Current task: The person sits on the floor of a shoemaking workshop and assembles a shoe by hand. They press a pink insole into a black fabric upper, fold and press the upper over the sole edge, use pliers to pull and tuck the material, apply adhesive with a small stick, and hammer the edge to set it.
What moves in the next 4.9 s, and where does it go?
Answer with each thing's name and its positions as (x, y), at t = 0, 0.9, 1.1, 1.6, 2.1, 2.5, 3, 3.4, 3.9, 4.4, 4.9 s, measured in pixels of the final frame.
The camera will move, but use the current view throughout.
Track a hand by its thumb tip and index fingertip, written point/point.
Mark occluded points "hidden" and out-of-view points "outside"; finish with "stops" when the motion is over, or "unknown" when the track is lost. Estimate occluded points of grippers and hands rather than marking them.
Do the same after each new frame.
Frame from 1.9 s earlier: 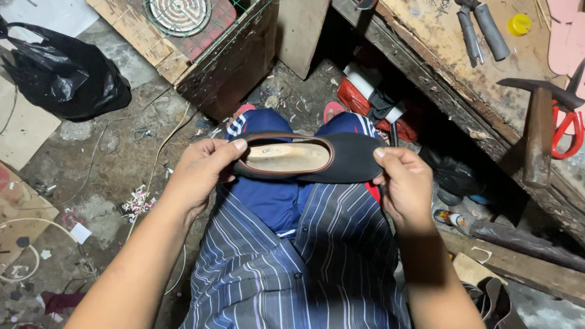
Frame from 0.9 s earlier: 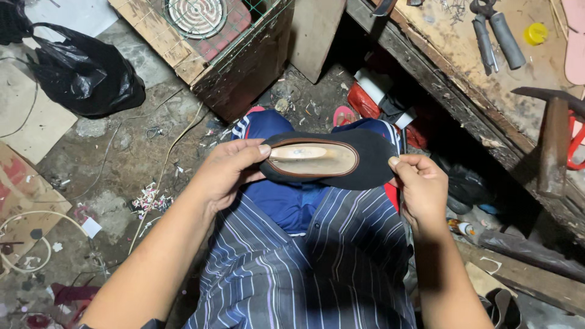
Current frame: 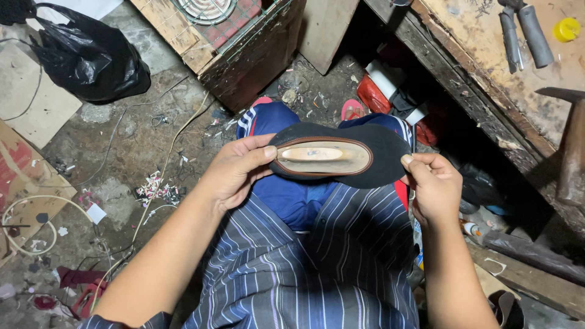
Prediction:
black shoe upper on wooden last: (336, 155) (342, 160) (366, 176) (329, 196) (280, 138) (271, 142) (268, 158) (268, 151) (238, 125) (298, 167) (334, 197)
left hand: (272, 148)/(284, 138) (271, 176)/(281, 152) (311, 217)/(334, 178) (353, 148)/(345, 140) (255, 67)/(263, 66) (232, 73)/(248, 74) (241, 94)/(261, 98) (224, 95)/(235, 96) (199, 84)/(199, 91) (313, 194)/(295, 169) (337, 208)/(341, 153)
right hand: (408, 158)/(411, 159) (422, 143)/(422, 142) (437, 106)/(437, 106) (352, 125)/(354, 114) (343, 154)/(326, 152) (319, 193)/(313, 186) (306, 204)/(305, 200) (293, 196)/(312, 181) (306, 187)/(311, 162) (318, 194)/(344, 144) (346, 197)/(364, 161)

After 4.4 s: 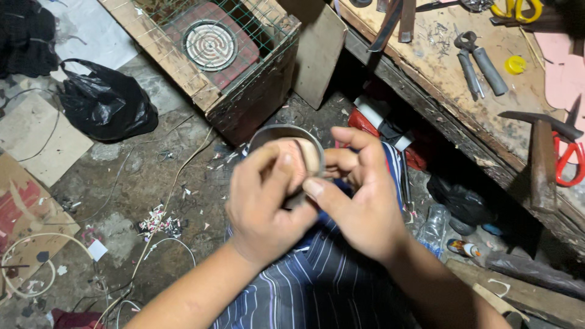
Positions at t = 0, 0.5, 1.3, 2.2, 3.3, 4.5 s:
black shoe upper on wooden last: (292, 160) (332, 193) (339, 174) (295, 132) (338, 175) (327, 200)
grey-handled pincers: (476, 63) (476, 63) (476, 63) (474, 66) (391, 218) (371, 233)
left hand: (310, 188)/(289, 159) (337, 202)/(335, 147) (350, 159)/(360, 142) (296, 121)/(297, 98) (345, 184)/(356, 154) (343, 214)/(353, 183)
right hand: (315, 188)/(336, 135) (344, 192)/(359, 153) (362, 131)/(361, 129) (460, 94)/(471, 85) (400, 248)/(374, 209) (361, 250)/(369, 225)

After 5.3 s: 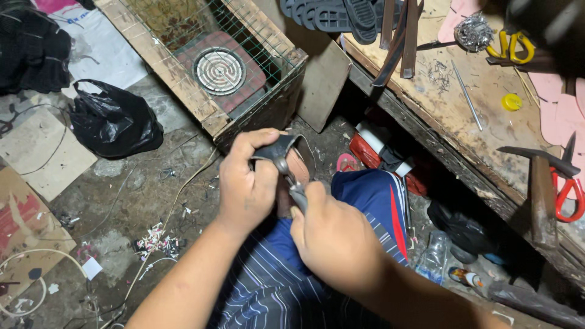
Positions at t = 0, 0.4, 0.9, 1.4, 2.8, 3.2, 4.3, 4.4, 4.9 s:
black shoe upper on wooden last: (285, 166) (270, 195) (270, 179) (301, 173) (363, 224) (416, 184) (391, 239) (389, 241) (345, 204)
grey-handled pincers: (298, 195) (282, 224) (315, 222) (390, 281) (390, 281) (390, 281) (410, 288) (412, 291) (356, 214)
wooden-handled hammer: (543, 192) (543, 192) (543, 192) (543, 192) (500, 198) (513, 190) stops
left hand: (263, 154)/(271, 134) (249, 185)/(256, 167) (254, 163)/(245, 147) (286, 161)/(280, 143) (389, 208)/(394, 202) (418, 181)/(412, 155) (391, 263)/(401, 237) (388, 267)/(400, 243) (335, 199)/(330, 180)
right hand: (295, 214)/(312, 202) (287, 240)/(298, 226) (321, 241)/(321, 214) (428, 260)/(442, 235) (498, 210)/(524, 198) (491, 215)/(509, 206) (423, 305)/(401, 271) (428, 309)/(404, 280) (349, 219)/(364, 207)

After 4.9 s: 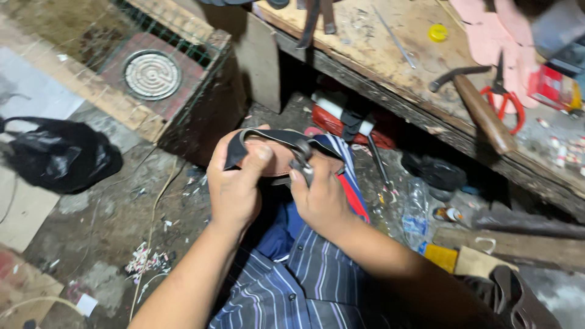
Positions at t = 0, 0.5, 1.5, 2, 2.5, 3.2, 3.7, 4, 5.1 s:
black shoe upper on wooden last: (279, 157) (247, 168) (250, 176) (257, 167) (219, 181) (281, 182) (271, 196) (280, 176) (284, 173)
grey-handled pincers: (304, 169) (268, 208) (264, 208) (266, 197) (274, 205) (331, 192) (330, 202) (307, 174) (327, 180)
left hand: (263, 153)/(256, 135) (220, 195)/(228, 173) (230, 197)/(232, 177) (240, 191)/(234, 164) (199, 183)/(193, 155) (297, 184)/(296, 155) (302, 202)/(304, 170) (289, 165)/(286, 143) (305, 169)/(305, 153)
right hand: (294, 175)/(307, 158) (252, 217)/(245, 209) (262, 216)/(271, 210) (258, 205)/(262, 191) (265, 215)/(262, 194) (325, 201)/(327, 179) (325, 213)/(335, 203) (299, 179)/(311, 169) (321, 188)/(328, 173)

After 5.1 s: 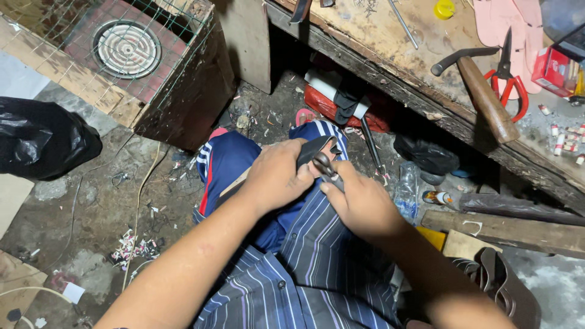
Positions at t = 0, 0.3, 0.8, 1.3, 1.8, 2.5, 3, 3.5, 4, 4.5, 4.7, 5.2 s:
black shoe upper on wooden last: (282, 169) (284, 167) (284, 168) (280, 156) (289, 157) (292, 159) (284, 173) (278, 182) (280, 168) (284, 172) (284, 176) (287, 177)
grey-handled pincers: (333, 177) (334, 185) (350, 177) (336, 166) (334, 172) (344, 166) (340, 174) (336, 187) (334, 169) (347, 176) stops
left hand: (307, 164)/(307, 145) (306, 171)/(308, 141) (316, 174)/(319, 137) (315, 159)/(314, 126) (319, 150)/(325, 126) (322, 166)/(335, 134) (322, 176)/(338, 145) (319, 177)/(329, 149) (313, 161)/(323, 136) (329, 166)/(322, 147) (328, 172)/(324, 151) (333, 170)/(326, 155)
right hand: (327, 188)/(334, 169) (331, 196)/(336, 189) (345, 194)/(343, 167) (324, 164)/(332, 153) (330, 187)/(343, 171) (332, 163)/(337, 157) (341, 187)/(352, 182) (335, 200)/(343, 191) (327, 174)/(334, 164) (345, 182)/(350, 173) (346, 197)/(356, 191) (352, 191)/(355, 183)

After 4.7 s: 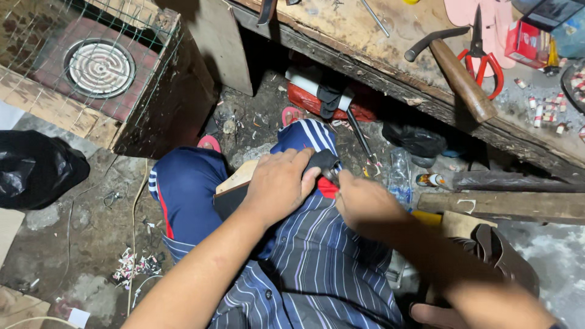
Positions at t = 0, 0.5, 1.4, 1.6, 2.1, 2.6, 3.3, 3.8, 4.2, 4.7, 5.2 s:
black shoe upper on wooden last: (270, 183) (273, 184) (272, 178) (273, 181) (275, 176) (277, 176) (282, 174) (286, 171) (294, 174) (295, 174) (303, 170)
grey-handled pincers: (335, 180) (336, 177) (338, 174) (339, 178) (344, 173) (343, 175) (344, 175) (339, 175) (360, 186) (347, 202) (354, 220)
left hand: (315, 173)/(309, 152) (319, 170)/(311, 155) (321, 166)/(317, 145) (321, 172)/(320, 146) (324, 165)/(323, 147) (325, 162)/(324, 153) (328, 160)/(330, 155) (328, 158)/(332, 153) (329, 164)/(334, 150) (334, 162)/(338, 157) (331, 169)/(335, 159)
right hand: (337, 196)/(347, 188) (343, 188)/(346, 180) (345, 186)/(346, 174) (352, 198)/(350, 191) (342, 186)/(344, 176) (340, 187)/(341, 177) (333, 187)/(341, 177) (337, 182)/(345, 177) (338, 194)/(337, 193) (321, 203)/(334, 217) (435, 90)/(468, 69)

